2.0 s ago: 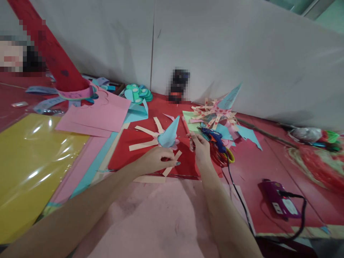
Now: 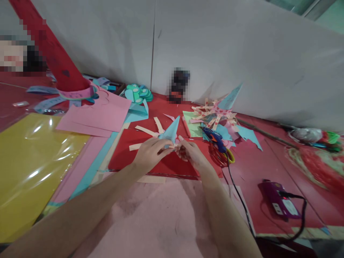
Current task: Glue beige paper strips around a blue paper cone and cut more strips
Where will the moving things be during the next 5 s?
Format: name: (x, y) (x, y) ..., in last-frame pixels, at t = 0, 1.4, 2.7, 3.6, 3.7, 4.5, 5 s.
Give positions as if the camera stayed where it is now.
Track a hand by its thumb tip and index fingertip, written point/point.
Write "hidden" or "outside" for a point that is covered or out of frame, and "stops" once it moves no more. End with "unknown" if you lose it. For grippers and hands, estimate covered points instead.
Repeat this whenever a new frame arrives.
beige paper strip: (173, 147) (169, 152) (169, 164) stops
left hand: (173, 148)/(170, 147) (172, 146)/(169, 152) (162, 145)/(162, 146) (163, 150)/(162, 149) stops
right hand: (179, 137)/(177, 150) (177, 140)/(176, 143) (170, 150)/(169, 151) (171, 150)/(170, 152) (171, 150)/(170, 152) (171, 150)/(173, 151) (172, 149)/(173, 151)

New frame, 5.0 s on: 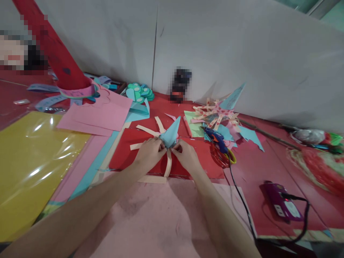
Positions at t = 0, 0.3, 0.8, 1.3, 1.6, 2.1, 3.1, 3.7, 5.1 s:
right hand: (173, 149)/(175, 151) (173, 149)/(174, 151) (173, 150)/(175, 151) (173, 149)/(175, 151) (172, 148)/(175, 150) (172, 146)/(175, 149) (169, 148)/(175, 151) (168, 150)/(171, 153) (176, 148)/(177, 138)

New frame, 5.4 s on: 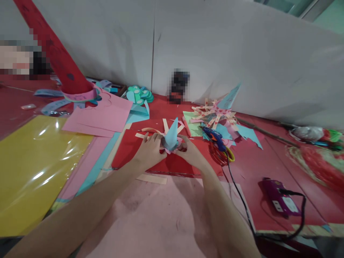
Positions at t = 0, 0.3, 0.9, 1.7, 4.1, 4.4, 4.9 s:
beige paper strip: (152, 178) (152, 178) (152, 178) (149, 179) (165, 168) stops
blue hot glue gun: (213, 135) (213, 135) (213, 135) (213, 135) (212, 133) (214, 130) (209, 125)
left hand: (163, 150)/(164, 142) (164, 149)/(166, 141) (162, 146)/(163, 139) (156, 141)/(162, 135) unknown
right hand: (174, 151)/(174, 137) (174, 152)/(175, 138) (191, 132)/(186, 140) (148, 179)/(153, 173) (216, 138)/(219, 140) (219, 137)/(219, 140) (214, 133)/(212, 134)

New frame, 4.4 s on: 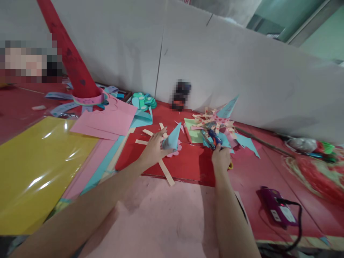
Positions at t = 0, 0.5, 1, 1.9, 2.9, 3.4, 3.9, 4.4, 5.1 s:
blue hot glue gun: (214, 137) (209, 132) (201, 137) (192, 143) stops
left hand: (171, 147)/(168, 130) (171, 151)/(175, 151) (169, 148)/(173, 148) (165, 147)/(169, 150) stops
right hand: (219, 144)/(218, 147) (214, 140)/(212, 141) (197, 143)/(204, 141) (195, 153)/(198, 146) (196, 151)/(197, 145) (196, 152)/(197, 145) (196, 151)/(198, 145) stops

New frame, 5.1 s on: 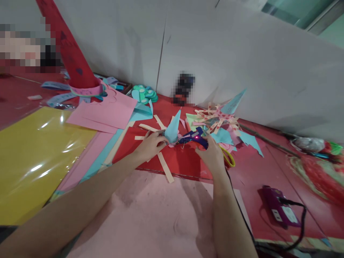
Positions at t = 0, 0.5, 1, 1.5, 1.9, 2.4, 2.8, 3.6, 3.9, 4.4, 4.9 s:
blue hot glue gun: (195, 137) (201, 134) (194, 136) (194, 137) (194, 137) (194, 137) (194, 136) (203, 132) (225, 132) (218, 141) (220, 145)
right hand: (198, 147)/(200, 139) (200, 144)/(206, 138) (197, 146)/(200, 139) (198, 146)/(200, 139) (198, 145)/(199, 139) (199, 145)/(199, 139) (199, 145)/(199, 138) (201, 140)/(205, 138) (222, 140)/(226, 139) (217, 142)/(225, 142) (185, 143)/(180, 132)

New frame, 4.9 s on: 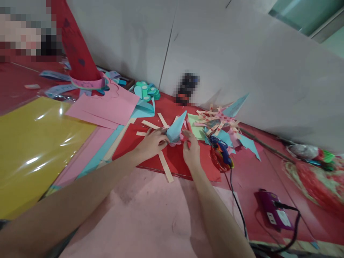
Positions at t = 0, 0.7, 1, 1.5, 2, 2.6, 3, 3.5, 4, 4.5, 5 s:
beige paper strip: (166, 167) (166, 167) (166, 167) (170, 165) (179, 128) (184, 137) (177, 139) (171, 146) (171, 147) (187, 156) (170, 158)
left hand: (166, 142)/(169, 144) (165, 141)/(168, 143) (164, 146)/(162, 146) (164, 149)/(162, 150) (165, 130)/(160, 131) (173, 143)/(167, 144) (171, 143)/(168, 145) (173, 144)/(168, 147) (169, 138)/(169, 144) (165, 142)/(168, 144) (165, 142)/(168, 145)
right hand: (186, 143)/(181, 132) (184, 142)/(181, 135) (191, 144)/(188, 137) (191, 143)/(188, 137) (192, 133)/(185, 134) (182, 136)/(179, 141) (179, 136)/(177, 141) (181, 136)/(179, 138) (181, 137)/(180, 138) (191, 140)/(190, 142) (174, 143)/(175, 145)

